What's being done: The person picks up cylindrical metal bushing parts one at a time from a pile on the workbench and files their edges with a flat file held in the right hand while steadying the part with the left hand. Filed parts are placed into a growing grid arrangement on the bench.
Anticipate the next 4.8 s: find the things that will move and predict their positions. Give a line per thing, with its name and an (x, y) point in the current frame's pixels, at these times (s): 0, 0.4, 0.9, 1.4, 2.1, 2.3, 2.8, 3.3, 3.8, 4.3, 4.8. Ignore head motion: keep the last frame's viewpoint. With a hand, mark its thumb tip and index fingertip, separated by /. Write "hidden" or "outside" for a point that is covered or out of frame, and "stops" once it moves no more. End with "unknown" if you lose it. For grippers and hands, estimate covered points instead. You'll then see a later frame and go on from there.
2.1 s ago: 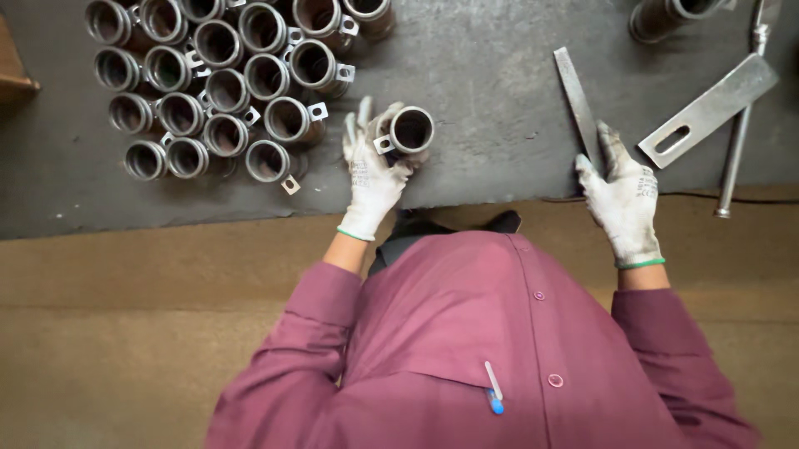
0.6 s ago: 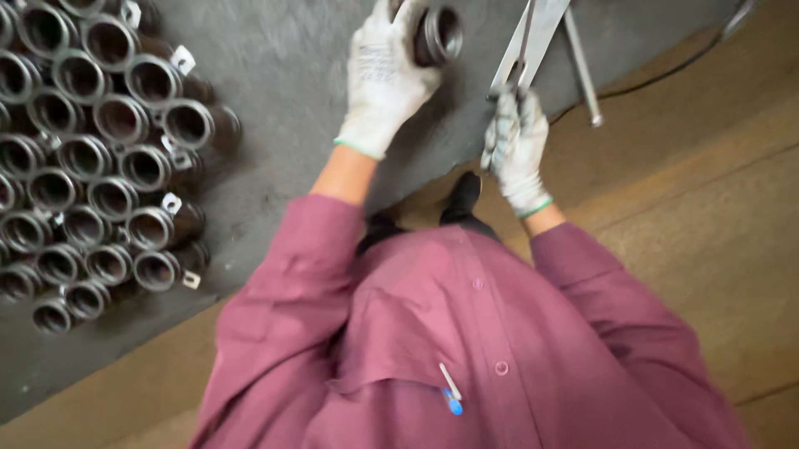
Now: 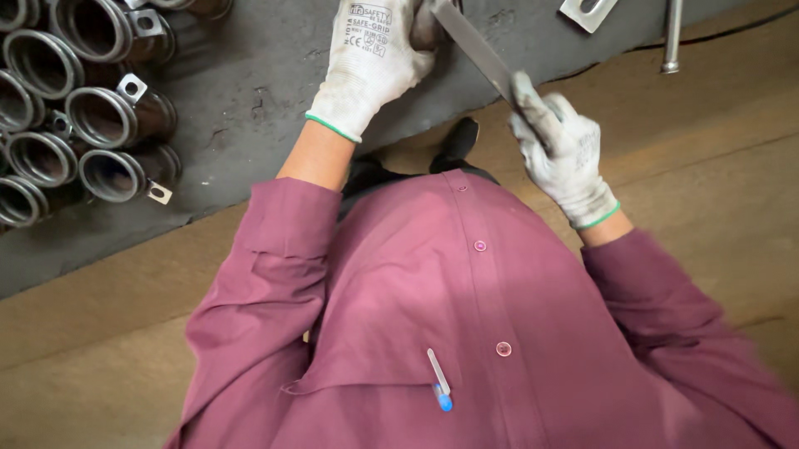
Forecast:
flat metal file: (484, 60) (474, 45) (501, 35) (475, 45) (470, 9) (521, 37) (511, 108) (407, 105) (475, 141) (527, 107) (533, 81)
cylindrical metal bushing with tab: (424, 25) (432, 26) (431, 30) (434, 39) (426, 46) (413, 34) (391, 77) (428, 117) (404, 101) (396, 113) (385, 130)
left hand: (425, 51)/(411, 19) (428, 53)/(415, 33) (420, 59)/(413, 22) (419, 70)/(420, 7) (411, 73)/(422, 4) (425, 69)/(415, 2) (336, 34)/(400, 11) (389, 80)/(438, 53) (365, 64)/(427, 42) (343, 65)/(438, 52) (337, 77)/(443, 54)
right hand: (516, 112)/(513, 72) (517, 98)/(510, 52) (532, 84)/(528, 41) (510, 92)/(506, 39) (483, 46)/(479, 4) (527, 77)/(531, 31) (530, 158)/(547, 120) (489, 151)/(463, 113) (517, 174)/(507, 139) (560, 152)/(550, 111) (578, 141)/(576, 108)

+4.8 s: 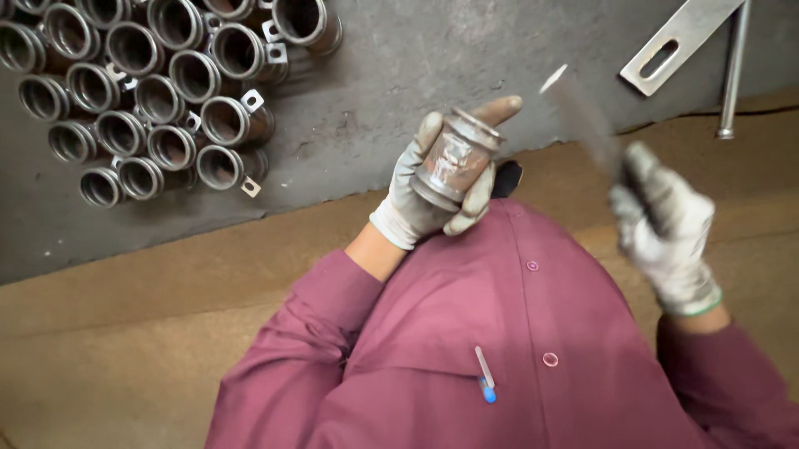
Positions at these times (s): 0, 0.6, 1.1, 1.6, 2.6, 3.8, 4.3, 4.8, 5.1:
flat metal file: (592, 135) (539, 173) (561, 177) (621, 89) (641, 12) outside (647, 22) (643, 30) (662, 50)
cylindrical metal bushing with tab: (457, 160) (461, 169) (484, 188) (409, 155) (496, 182) (282, 91) stops
cylindrical metal bushing with tab: hidden hidden hidden hidden hidden hidden hidden outside (511, 58)
left hand: (427, 111)/(517, 103) (426, 130)/(502, 112) (457, 144)/(527, 122) (355, 121)/(467, 77) (447, 175)/(490, 135) (399, 113)/(392, 138) unknown
right hand: (630, 193)/(631, 164) (591, 200)/(568, 177) (591, 212)/(569, 187) (622, 150)/(643, 109) (671, 58)/(678, 16) (684, 61)/(701, 18) (651, 69)/(672, 40) (643, 77)/(668, 46) (643, 88)/(663, 61)

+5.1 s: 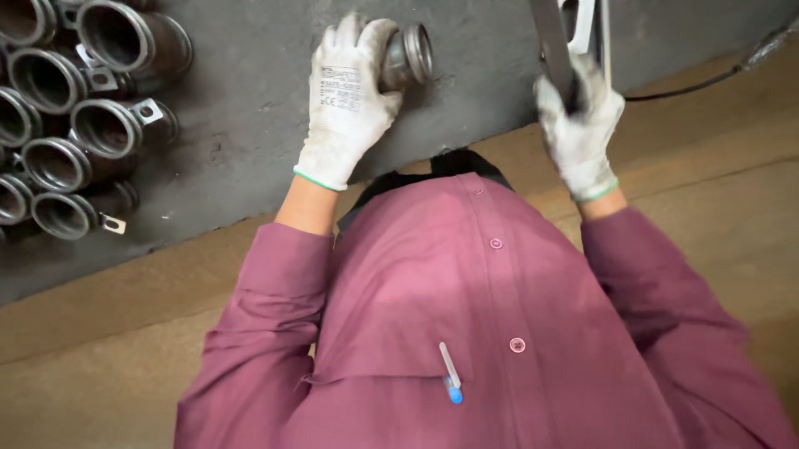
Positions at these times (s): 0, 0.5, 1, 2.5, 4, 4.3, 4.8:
flat metal file: (552, 44) (424, 54) (411, 39) (442, 62) (513, 30) stops
cylindrical metal bushing with tab: (402, 57) (407, 56) (402, 65) (403, 76) (398, 89) (393, 94) (391, 102)
left hand: (394, 88)/(390, 24) (391, 87)/(392, 34) (391, 89)/(383, 52) (387, 101)/(386, 42) (351, 68)/(407, 70) (342, 73)/(405, 82) (339, 76)/(410, 86)
right hand: (538, 84)/(554, 55) (478, 101)/(468, 62) (466, 87)/(447, 48) (490, 119)/(478, 73) (529, 83)/(542, 47) stops

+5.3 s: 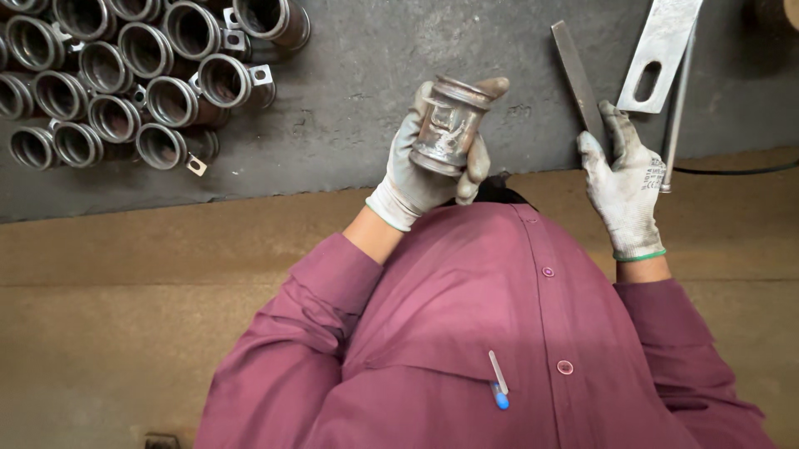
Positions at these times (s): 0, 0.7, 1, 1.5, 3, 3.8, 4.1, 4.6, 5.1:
flat metal file: (581, 87) (568, 144) (489, 124) (522, 148) (598, 70) (563, 121) (432, 108) (402, 98) (444, 118)
cylindrical metal bushing with tab: (448, 126) (462, 131) (473, 155) (460, 148) (346, 135) (338, 119) (367, 105) (357, 105) (352, 107)
left hand: (406, 96)/(499, 88) (427, 99)/(511, 75) (444, 103)/(516, 80) (436, 112)/(511, 72) (362, 156)/(340, 143) (343, 146)/(346, 142) (383, 137)/(361, 122) (382, 131)/(340, 99) (378, 127)/(336, 92)
right hand: (583, 140)/(605, 109) (591, 184)/(603, 155) (545, 183)/(540, 139) (565, 198)/(558, 151) (603, 117)/(622, 82) (549, 141)/(557, 118) (456, 158)/(453, 109) (451, 168)/(426, 110) (478, 184)/(484, 141)

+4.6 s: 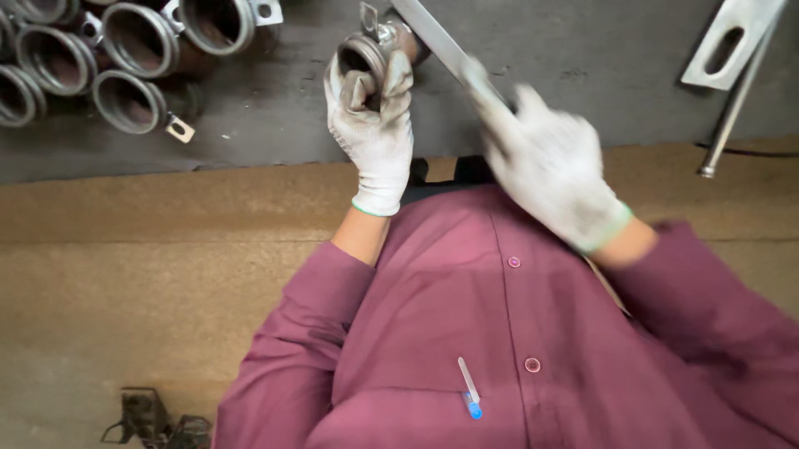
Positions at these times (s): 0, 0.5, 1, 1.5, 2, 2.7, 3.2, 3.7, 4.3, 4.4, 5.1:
flat metal file: (443, 47) (486, 75) (443, 67) (456, 95) (452, 81) (455, 74) (443, 69) (474, 93) (483, 90) (482, 88) (432, 66)
cylindrical metal bushing with tab: (381, 52) (383, 57) (379, 68) (389, 77) (391, 84) (387, 75) (398, 81) (404, 78) (396, 74) (393, 74) (388, 78)
left hand: (407, 86)/(360, 43) (409, 82)/(366, 35) (408, 78)/(370, 43) (411, 82)/(375, 60) (410, 83)/(376, 60) (418, 80)/(377, 57) (419, 78)/(385, 54) (426, 82)/(389, 60) (423, 80)/(384, 51) (421, 79)/(379, 51) (418, 76)/(385, 65)
right hand: (491, 136)/(473, 66) (520, 156)/(531, 105) (471, 120)/(464, 68) (468, 132)/(462, 87) (470, 115)/(467, 82) (480, 120)/(482, 85) (482, 125)/(458, 82) (503, 135)/(478, 95) (532, 158)/(518, 125) (525, 152)/(510, 116) (484, 133)/(461, 89)

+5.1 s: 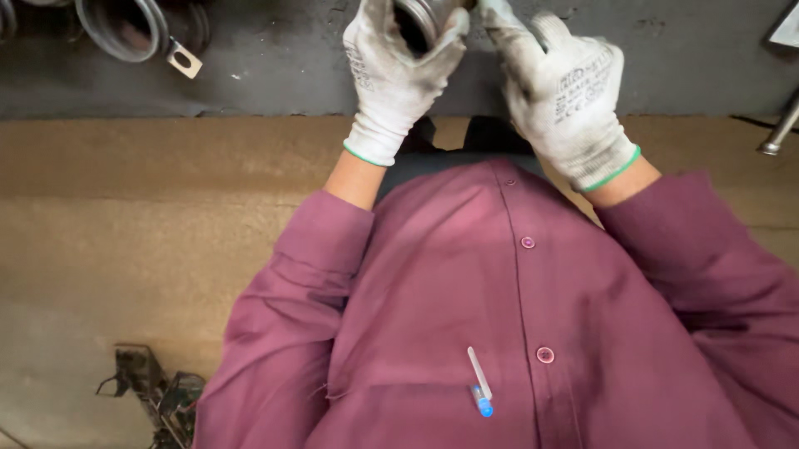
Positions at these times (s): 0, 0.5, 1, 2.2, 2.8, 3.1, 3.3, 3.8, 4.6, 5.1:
flat metal file: (479, 5) (525, 57) (481, 28) (496, 18) (597, 47) (493, 10) (516, 37) (540, 80) outside outside
cylindrical metal bushing with tab: (427, 16) (427, 15) (428, 16) (426, 12) (438, 10) (432, 14) (432, 11) (436, 6) (388, 19) outside
left hand: (461, 17)/outside (461, 22)/outside (461, 26)/outside (454, 23)/outside (452, 33)/outside (455, 26)/outside (452, 29)/outside (458, 25)/outside (402, 51)/outside (249, 17)/outside
right hand: (526, 90)/(512, 35) (547, 129)/(553, 87) (502, 120)/(502, 45) (520, 73)/(509, 11) (595, 117)/(626, 66) (519, 78)/(521, 26) (529, 86)/(531, 27) (567, 138)/(577, 96) (655, 62)/(693, 17) (647, 56)/(693, 7)

